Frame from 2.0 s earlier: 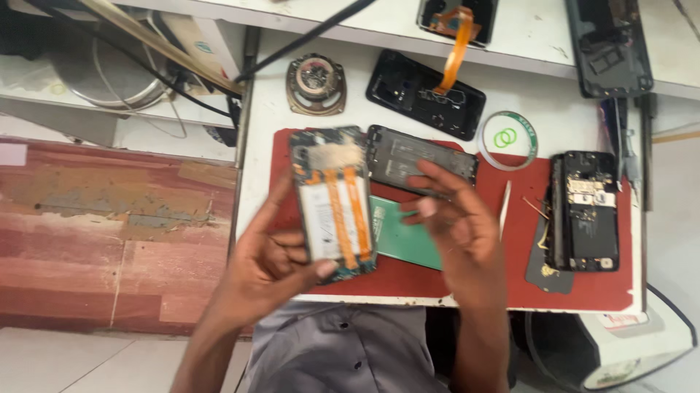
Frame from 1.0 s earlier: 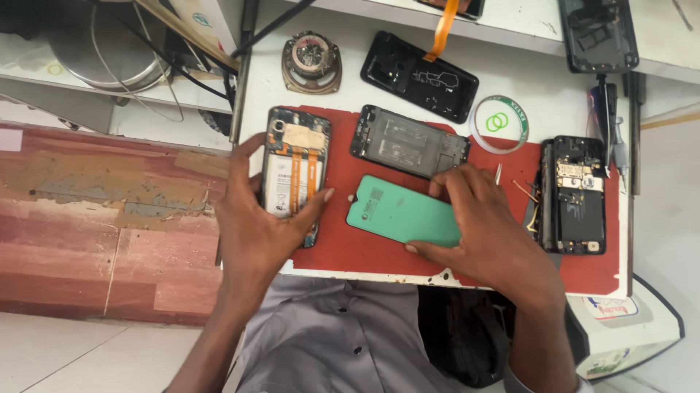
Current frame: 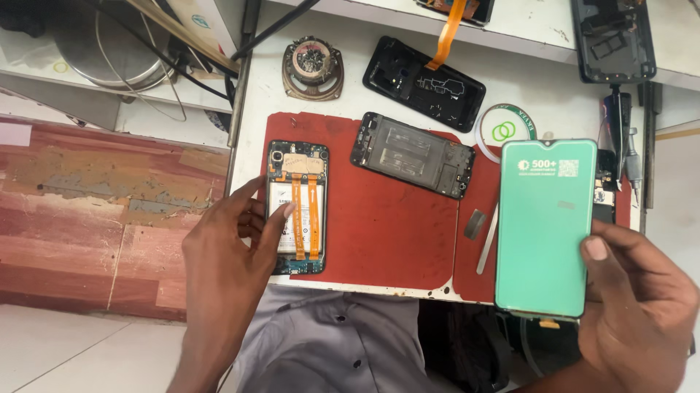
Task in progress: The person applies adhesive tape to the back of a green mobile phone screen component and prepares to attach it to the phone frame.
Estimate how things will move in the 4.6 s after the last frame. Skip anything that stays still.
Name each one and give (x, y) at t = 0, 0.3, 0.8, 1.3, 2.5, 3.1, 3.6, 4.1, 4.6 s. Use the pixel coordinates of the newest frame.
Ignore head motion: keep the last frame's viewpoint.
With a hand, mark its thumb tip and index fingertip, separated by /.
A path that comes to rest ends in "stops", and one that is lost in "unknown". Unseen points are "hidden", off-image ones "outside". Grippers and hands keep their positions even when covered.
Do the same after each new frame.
green phone screen: (546, 228) (433, 240) (391, 233) (361, 248) (358, 244) (363, 230) (373, 233) (382, 223) (353, 180)
black and gray phone frame: (412, 155) (412, 155) (412, 155) (412, 155) (409, 158) (630, 193) (597, 203) (601, 207) (583, 209)
left hand: (286, 207)/(264, 182) (285, 201)/(267, 185) (288, 210)/(279, 180) (351, 245)/(344, 191) (346, 241)/(339, 190) (345, 229)/(335, 185) (355, 233)/(346, 191) (364, 223)/(355, 177) (348, 217)/(312, 161)
right hand: (594, 247)/(585, 232) (472, 245)/(465, 231) (423, 238)/(416, 230) (427, 197)/(459, 153) (428, 202)/(419, 183) (604, 217)/(621, 219) (570, 211)/(584, 220) (562, 228)/(582, 217) (453, 257)/(427, 214)

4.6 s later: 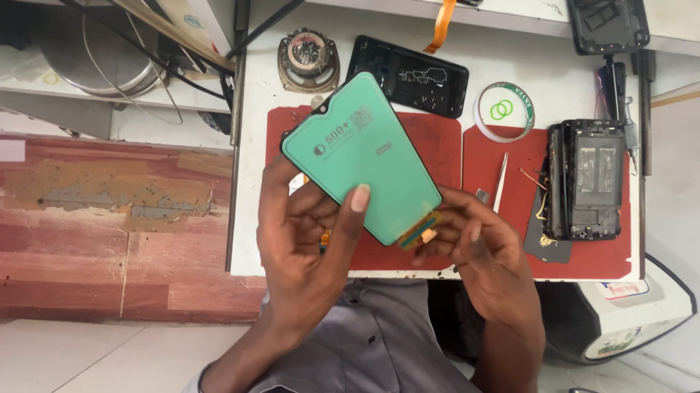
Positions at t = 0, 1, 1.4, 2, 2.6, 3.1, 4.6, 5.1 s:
green phone screen: (361, 159) (414, 205) (407, 199) (403, 188) (404, 185) (409, 191) (406, 198) (406, 199)
left hand: (358, 197)/(320, 144) (407, 197)/(389, 140) (396, 188)/(384, 162) (400, 250)/(386, 220) (369, 276)/(385, 252) (380, 276)/(397, 257) (409, 261)/(424, 252) (401, 266)/(419, 257)
right hand: (462, 234)/(434, 195) (448, 254)/(438, 250) (436, 240)/(429, 236) (429, 240)/(430, 226) (424, 269)/(402, 279) (447, 254)/(416, 261) (436, 269)/(414, 257) (435, 268)/(412, 259)

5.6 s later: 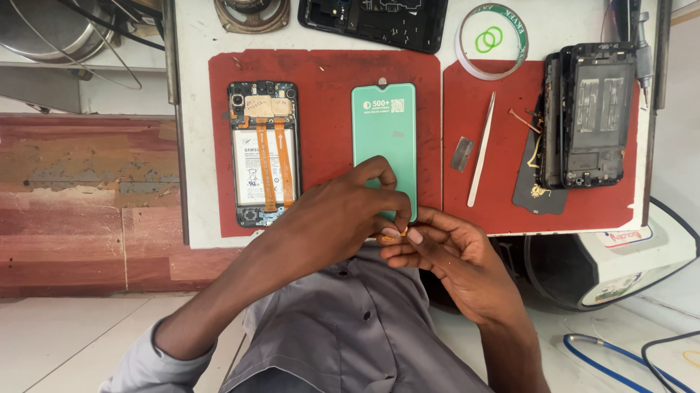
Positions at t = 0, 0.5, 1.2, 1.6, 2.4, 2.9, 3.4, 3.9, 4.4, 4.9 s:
left hand: (388, 230)/(398, 224) (383, 226)/(399, 215) (374, 224)/(401, 220) (367, 236)/(413, 216) (357, 225)/(393, 216) (374, 230)/(404, 225) (374, 228)/(399, 219) (363, 224)/(381, 213) (333, 215)/(360, 197) (348, 215)/(358, 197)
right hand: (416, 230)/(394, 220) (415, 231)/(394, 218) (415, 230)/(392, 222) (411, 232)/(396, 229) (408, 234)/(390, 220) (409, 236)/(391, 220) (408, 236)/(391, 219) (413, 231)/(393, 222) (429, 213)/(411, 232) (425, 225)/(425, 227)

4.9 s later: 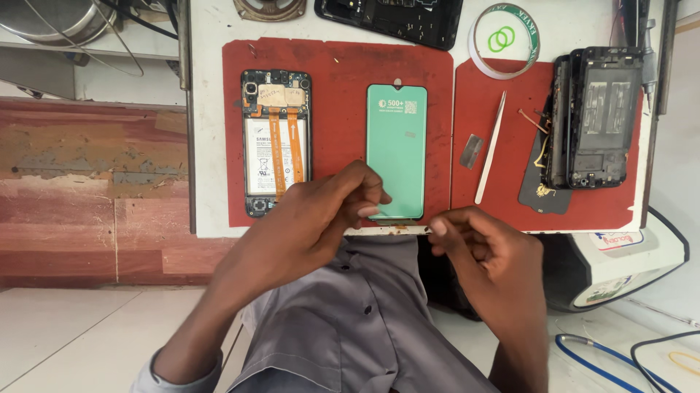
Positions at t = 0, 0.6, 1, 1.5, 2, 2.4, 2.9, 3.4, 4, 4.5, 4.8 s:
left hand: (363, 210)/(375, 192) (458, 201)/(448, 190) (374, 214)/(372, 188) (370, 259)/(373, 195) (372, 240)/(386, 186) (379, 237)/(388, 197) (382, 231)/(382, 220) (379, 228)/(383, 218) (380, 226)/(382, 215) (378, 222)/(382, 214) (375, 244)/(387, 182)
right hand: (438, 222)/(436, 224) (469, 218)/(472, 202) outside (506, 225)/(544, 204) (398, 230)/(405, 212) (403, 228)/(408, 216) (401, 229)/(408, 219) (405, 229)/(408, 222) (402, 222)/(407, 215) (401, 221)/(405, 213) (395, 222)/(403, 211)

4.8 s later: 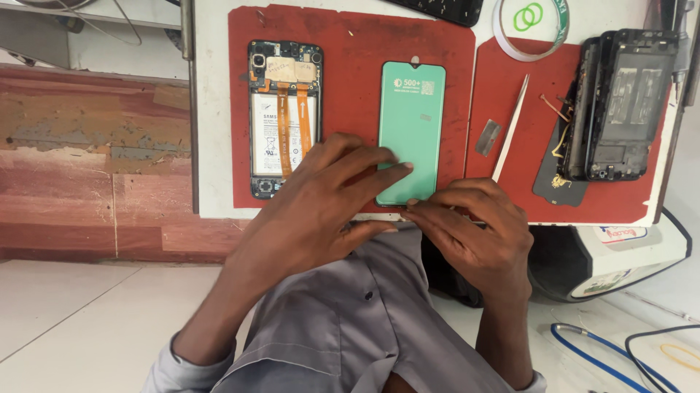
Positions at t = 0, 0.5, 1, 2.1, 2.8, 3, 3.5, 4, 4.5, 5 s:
left hand: (386, 235)/(402, 171) (392, 235)/(412, 166) (390, 238)/(414, 173) (391, 238)/(414, 172) (386, 209)/(402, 168) (384, 230)/(390, 209) (373, 227)/(384, 212) (380, 231)/(375, 199) (376, 224)/(380, 189) (376, 219)/(384, 167)
right hand: (408, 213)/(417, 202) (414, 204)/(417, 194) (424, 193)/(419, 189) (427, 190)/(418, 187) (424, 194)/(428, 172) (421, 194)/(426, 168) (417, 197)/(425, 158) (410, 197)/(424, 166) (399, 198)/(423, 178) (391, 197)/(429, 185)

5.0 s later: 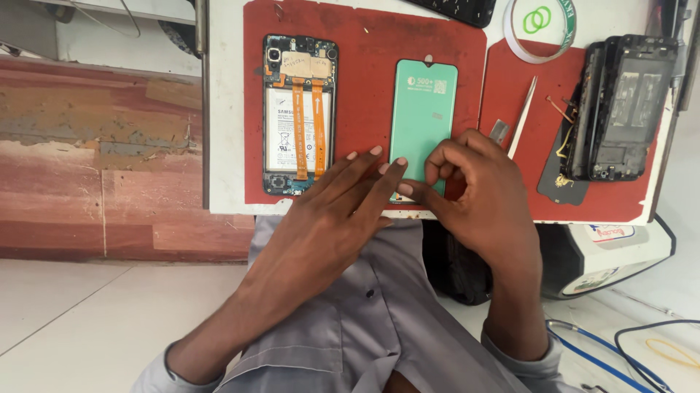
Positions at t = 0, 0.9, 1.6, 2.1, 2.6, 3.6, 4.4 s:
left hand: (385, 213)/(396, 161) (362, 215)/(383, 186) (351, 215)/(371, 198) (373, 172)/(391, 129) (370, 186)/(362, 173) (379, 209)/(402, 194) (349, 164)/(340, 147)
right hand: (398, 192)/(436, 181) (405, 194)/(439, 176) (397, 196)/(434, 179) (394, 200)/(437, 180) (400, 195)/(433, 172) (422, 197)/(438, 177) (385, 163)/(453, 105)

